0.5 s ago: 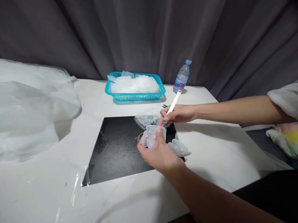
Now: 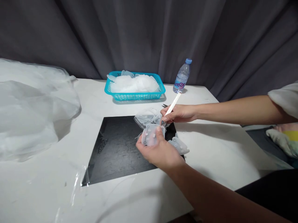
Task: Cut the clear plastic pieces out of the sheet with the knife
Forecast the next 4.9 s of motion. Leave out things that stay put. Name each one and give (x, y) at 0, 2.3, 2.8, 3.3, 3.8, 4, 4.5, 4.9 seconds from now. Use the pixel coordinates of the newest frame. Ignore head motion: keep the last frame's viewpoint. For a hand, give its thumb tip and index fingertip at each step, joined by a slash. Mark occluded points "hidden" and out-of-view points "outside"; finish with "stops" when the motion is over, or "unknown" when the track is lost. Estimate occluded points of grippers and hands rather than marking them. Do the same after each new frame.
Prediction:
white-handled craft knife: (173, 105) (172, 106) (173, 107) (173, 107) (168, 105) (164, 105) (184, 105) (190, 90)
clear molded plastic sheet: (153, 134) (158, 134) (157, 135) (158, 136) (161, 135) (162, 134) (161, 136) (167, 123)
left hand: (157, 128)/(145, 133) (145, 135)/(147, 137) stops
right hand: (163, 122)/(171, 118) (164, 125)/(171, 117) (166, 125)/(173, 117) (165, 127)/(172, 119) (157, 126)/(166, 119) (153, 125)/(162, 118) (172, 117)/(180, 116) (182, 108)/(187, 105)

